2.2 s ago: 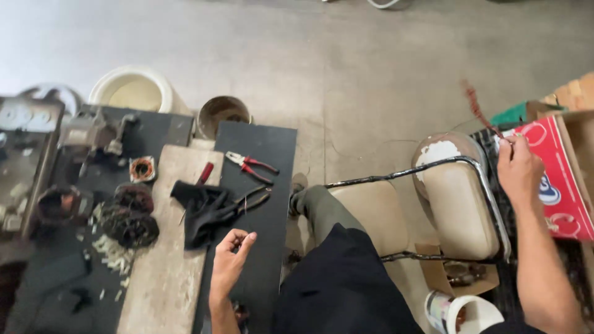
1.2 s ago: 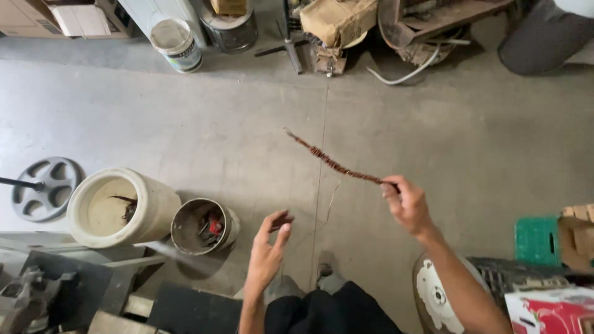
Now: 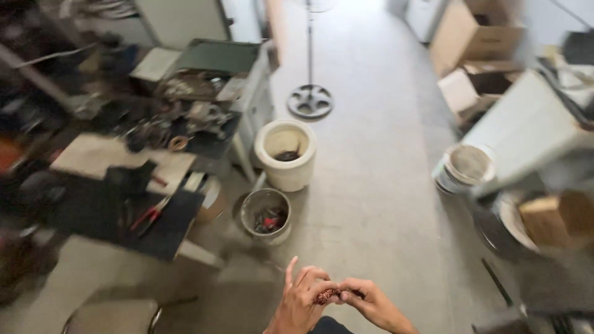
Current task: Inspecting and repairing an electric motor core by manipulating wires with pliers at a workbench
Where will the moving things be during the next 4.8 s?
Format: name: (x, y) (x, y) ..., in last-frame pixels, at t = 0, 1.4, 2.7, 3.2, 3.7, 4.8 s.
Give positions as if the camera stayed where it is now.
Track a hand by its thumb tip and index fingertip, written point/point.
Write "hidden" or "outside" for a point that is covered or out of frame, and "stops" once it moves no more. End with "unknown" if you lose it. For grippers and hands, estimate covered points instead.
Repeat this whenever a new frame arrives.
twisted copper wire bundle: (329, 296) outside outside outside outside outside
left hand: (334, 293)/(336, 288) outside outside outside outside outside
right hand: (340, 292)/(334, 298) outside outside outside outside outside

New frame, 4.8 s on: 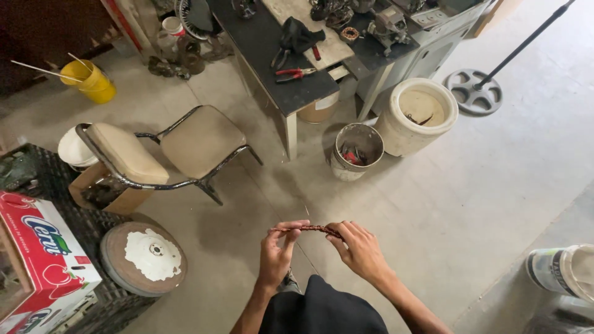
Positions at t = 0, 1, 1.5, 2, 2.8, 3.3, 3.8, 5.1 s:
twisted copper wire bundle: (316, 228) (262, 236) (262, 192) (273, 171) (313, 85) (307, 71) (273, 100) (216, 83)
left hand: (300, 230)/(303, 227) (281, 205)/(274, 200) (270, 181)/(271, 188) (272, 167)/(274, 173) (285, 117)/(293, 120) (281, 117)/(293, 113) (267, 96)/(271, 97) (212, 66)/(213, 70)
right hand: (327, 238)/(328, 228) (283, 225)/(291, 230) (275, 194)/(277, 208) (281, 171)/(288, 184) (322, 96)/(330, 108) (318, 84)/(325, 93) (284, 93)/(293, 103) (231, 80)/(244, 87)

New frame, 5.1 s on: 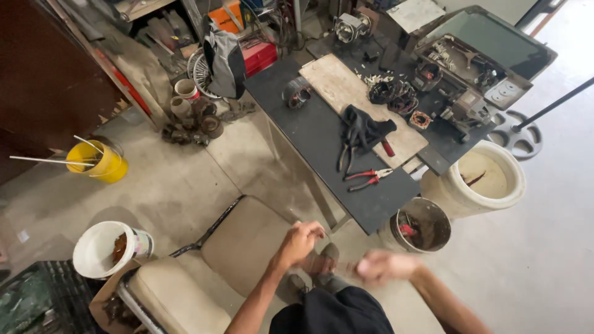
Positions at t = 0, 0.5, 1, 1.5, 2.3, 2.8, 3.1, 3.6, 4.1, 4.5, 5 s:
twisted copper wire bundle: (334, 266) (347, 236) (360, 214) (358, 217) (372, 176) (355, 196) (347, 141) (307, 140) (335, 141) (338, 159) (349, 143)
left hand: (316, 231)/(320, 239) (335, 202)/(335, 212) (351, 185)/(353, 193) (355, 174)/(360, 179) (357, 172)/(359, 178) (345, 152)/(349, 158) (333, 136)/(338, 141) (315, 98)/(317, 102) (332, 103)/(333, 111) (339, 118)/(339, 125) (337, 127)/(337, 134)
right hand: (361, 269)/(375, 272) (373, 229)/(371, 238) (378, 205)/(384, 220) (374, 207)/(381, 216) (379, 182)/(387, 188) (373, 180)/(382, 191) (360, 137)/(367, 152) (330, 130)/(339, 137) (345, 136)/(343, 146) (350, 152)/(351, 161) (356, 136)/(352, 143)

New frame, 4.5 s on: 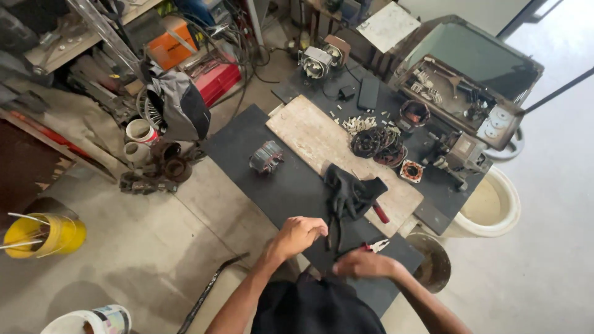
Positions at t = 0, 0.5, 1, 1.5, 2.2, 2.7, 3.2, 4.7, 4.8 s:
twisted copper wire bundle: (329, 276) (338, 234) (326, 246) (330, 236) (315, 222) (312, 218) (307, 219) (300, 208) (300, 210)
left hand: (323, 225)/(325, 235) (322, 226)/(323, 233) (314, 214)/(313, 221) (312, 223)/(314, 229) (317, 223)/(323, 222) (312, 220)/(310, 222) (307, 221)/(313, 222) (298, 206)/(300, 204) (296, 205)/(298, 202)
right hand: (343, 267)/(346, 276) (346, 231)/(342, 232) (342, 240)/(338, 245) (343, 235)/(343, 241) (325, 232)/(337, 244) (320, 236)/(322, 234) (318, 233)/(313, 241) (307, 228)/(305, 234) (309, 228)/(309, 230)

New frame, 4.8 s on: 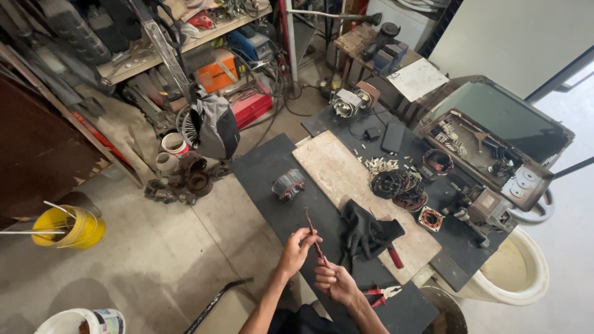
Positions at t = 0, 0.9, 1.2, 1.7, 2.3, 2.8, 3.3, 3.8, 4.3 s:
twisted copper wire bundle: (316, 241) (306, 228) (304, 222) (308, 218) (309, 211) (340, 227) (317, 215) stops
left hand: (314, 235)/(316, 233) (306, 226)/(309, 225) (309, 224)/(306, 223) (307, 213)/(310, 213) (313, 215)/(311, 214) (294, 224)/(295, 222) (264, 182)/(266, 183) (268, 185)/(272, 187) (267, 179)/(273, 176)
right hand: (324, 261)/(323, 263) (312, 249)/(308, 251) (312, 240)/(316, 236) (305, 235)/(307, 235) (303, 222)/(309, 218) (337, 225)/(347, 222) (292, 208)/(296, 204) (293, 207)/(293, 205) (288, 205)/(293, 201)

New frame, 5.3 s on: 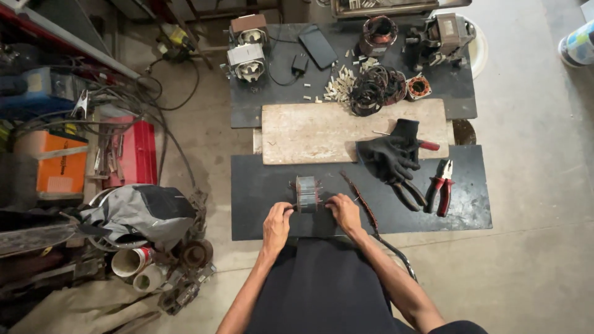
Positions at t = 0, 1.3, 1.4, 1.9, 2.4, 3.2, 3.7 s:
twisted copper wire bundle: (363, 201) (382, 205) (390, 203) (380, 201) stops
right hand: (326, 206)/(328, 205) (350, 187)/(351, 186) (354, 187)/(354, 182) (322, 209)/(323, 204) (325, 214)/(327, 211) (324, 210)/(327, 201) (330, 207)/(330, 202)

